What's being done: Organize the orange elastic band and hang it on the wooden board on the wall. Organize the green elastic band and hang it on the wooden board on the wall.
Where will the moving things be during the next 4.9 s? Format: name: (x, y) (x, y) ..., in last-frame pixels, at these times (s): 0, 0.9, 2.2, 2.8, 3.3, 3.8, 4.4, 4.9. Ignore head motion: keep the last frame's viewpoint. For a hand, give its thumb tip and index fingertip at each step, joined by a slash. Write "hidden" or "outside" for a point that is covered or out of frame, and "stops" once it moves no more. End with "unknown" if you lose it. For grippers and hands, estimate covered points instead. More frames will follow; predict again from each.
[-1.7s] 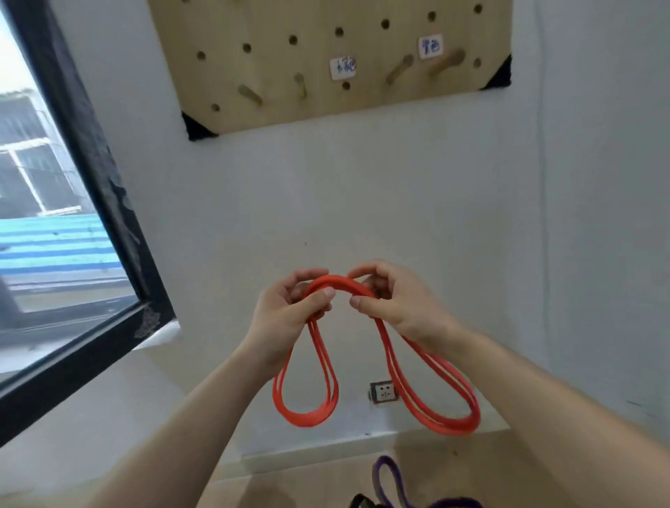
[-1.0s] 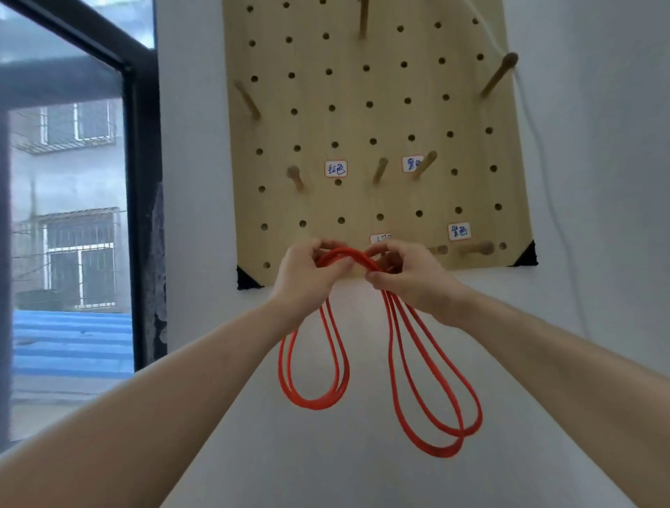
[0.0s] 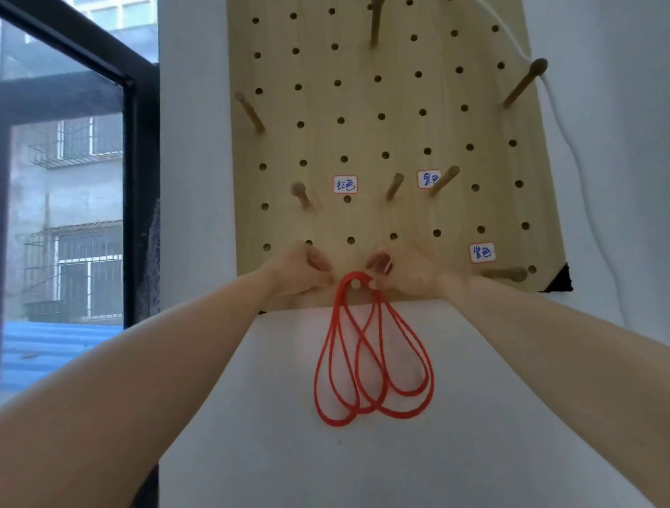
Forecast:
orange elastic band: (358, 314) outside stops
left hand: (333, 281)/(329, 273) outside outside outside outside outside outside outside
right hand: (370, 286)/(366, 268) outside outside outside outside outside outside outside

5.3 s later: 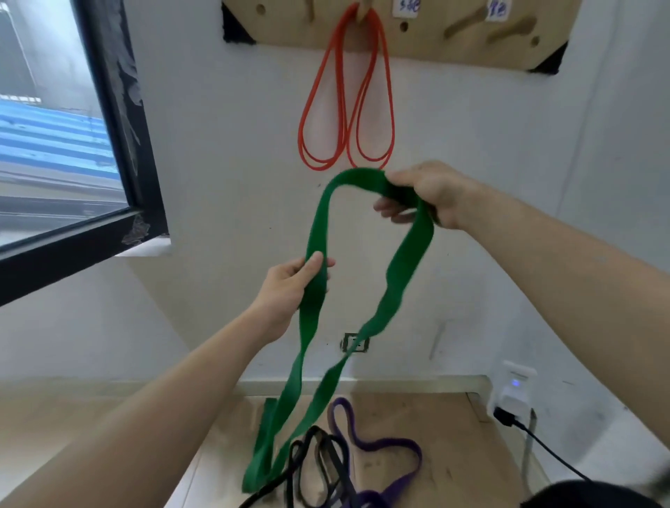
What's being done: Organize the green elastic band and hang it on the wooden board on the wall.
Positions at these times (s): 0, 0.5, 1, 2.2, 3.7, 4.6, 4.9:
green elastic band: (314, 293) (335, 272) (310, 322) (327, 335) (326, 334) (358, 364) (354, 361)
left hand: (318, 257)/(331, 268) (308, 288)/(303, 285) (310, 230)/(317, 232) (310, 271)/(317, 272) (320, 278)/(324, 276) (333, 316)/(327, 282) (339, 311)/(334, 302)
right hand: (390, 175)/(379, 193) (380, 273)/(379, 287) (332, 266)/(324, 284) (333, 281)/(328, 290) (339, 283)/(334, 268) (342, 292)/(331, 298) (344, 295)/(337, 299)

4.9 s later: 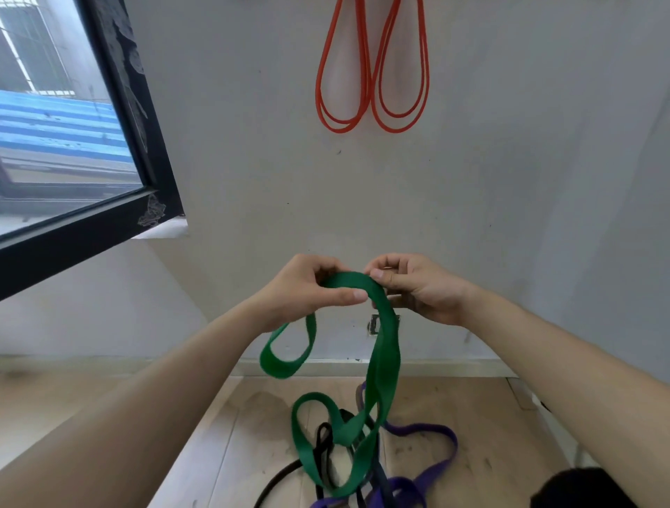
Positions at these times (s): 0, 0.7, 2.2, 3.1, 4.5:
green elastic band: (383, 351) (365, 329) (390, 278) (386, 293) (374, 328)
left hand: (365, 293)/(358, 283) (323, 227)/(316, 243) (306, 223)/(310, 234) (302, 232)/(304, 232) (369, 266)/(361, 263)
right hand: (370, 275)/(363, 280) (358, 291)/(352, 281) (389, 236)/(393, 218) (390, 270)/(381, 274) (375, 305)/(363, 268)

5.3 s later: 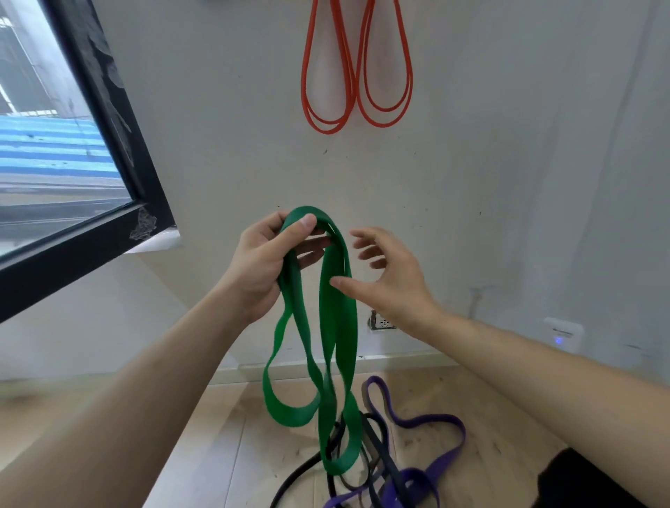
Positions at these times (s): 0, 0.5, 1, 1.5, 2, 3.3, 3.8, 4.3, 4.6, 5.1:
green elastic band: (335, 309) (364, 299) (364, 321) (351, 328) (345, 308) (383, 293) (367, 268) (355, 337) (376, 294) (352, 332)
left hand: (310, 221)/(317, 223) (318, 235)/(320, 233) (364, 292)/(357, 262) (343, 257)/(348, 247) (324, 240)/(326, 224) (327, 249)/(332, 235) (359, 266)/(352, 257) (352, 256)/(345, 258) (337, 254)/(328, 252) (358, 277)/(354, 260)
right hand: (332, 279)/(350, 232) (354, 270)/(348, 253) (360, 286)/(360, 263) (356, 307)/(350, 277) (345, 301)/(341, 286) (365, 292)/(352, 282) (367, 293)/(361, 272) (344, 313)/(341, 269) (372, 283)/(361, 258) (362, 305)/(359, 264)

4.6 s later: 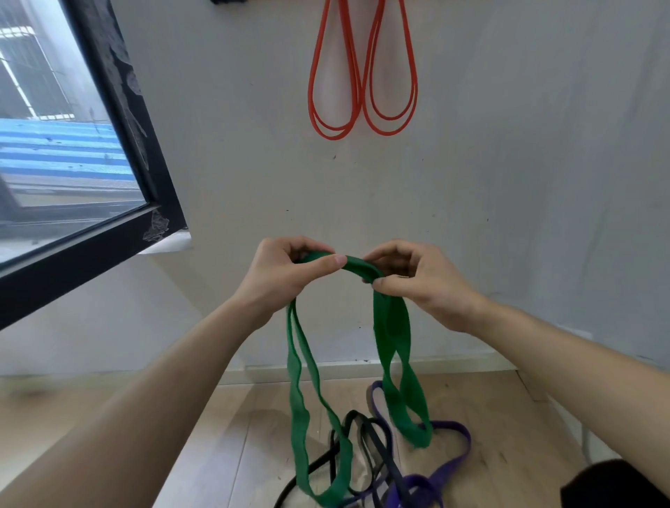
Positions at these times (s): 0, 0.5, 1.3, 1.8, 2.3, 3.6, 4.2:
green elastic band: (382, 299) (358, 335) (370, 304) (387, 302) (343, 336) (294, 260) (313, 349)
left hand: (344, 258)/(336, 256) (365, 281)/(361, 265) (335, 250)/(332, 246) (354, 282)/(349, 262) (339, 252)/(336, 241) (284, 242)/(275, 240) (325, 262)/(318, 249)
right hand: (378, 287)/(368, 262) (368, 308)/(366, 268) (364, 289)/(370, 262) (378, 274)/(369, 261) (381, 335)/(371, 310) (417, 268)/(415, 258) (402, 314)/(390, 281)

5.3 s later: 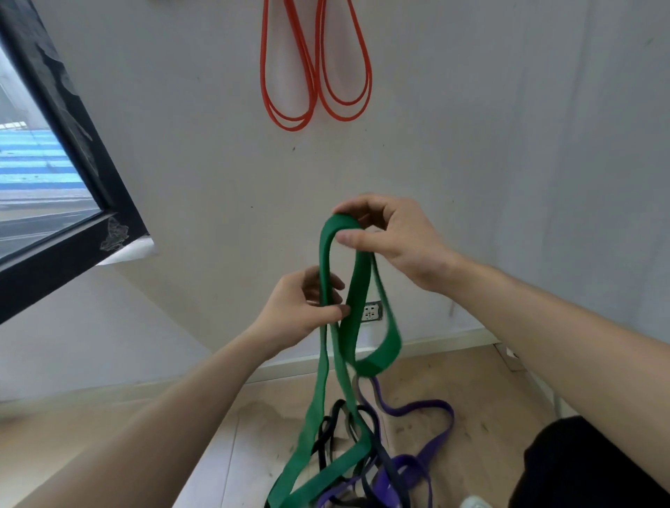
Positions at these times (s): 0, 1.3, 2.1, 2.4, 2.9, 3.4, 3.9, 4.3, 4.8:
green elastic band: (340, 330) (337, 335) (339, 259) (332, 261) (338, 351) (339, 312) (347, 280) (329, 266) (342, 289)
left hand: (347, 311)/(340, 289) (335, 279)/(334, 256) (315, 294)/(303, 271) (327, 279)/(318, 255) (327, 290)/(311, 255) (359, 329)/(343, 283) (361, 302)/(353, 290) (340, 281)/(334, 265) (350, 303)/(345, 285)
right hand: (341, 240)/(337, 216) (346, 309)/(334, 286) (351, 274)/(342, 254) (343, 284)/(327, 243) (339, 290)/(313, 265) (356, 254)/(341, 231) (425, 187)/(421, 165) (440, 259)/(416, 236) (352, 307)/(348, 290)

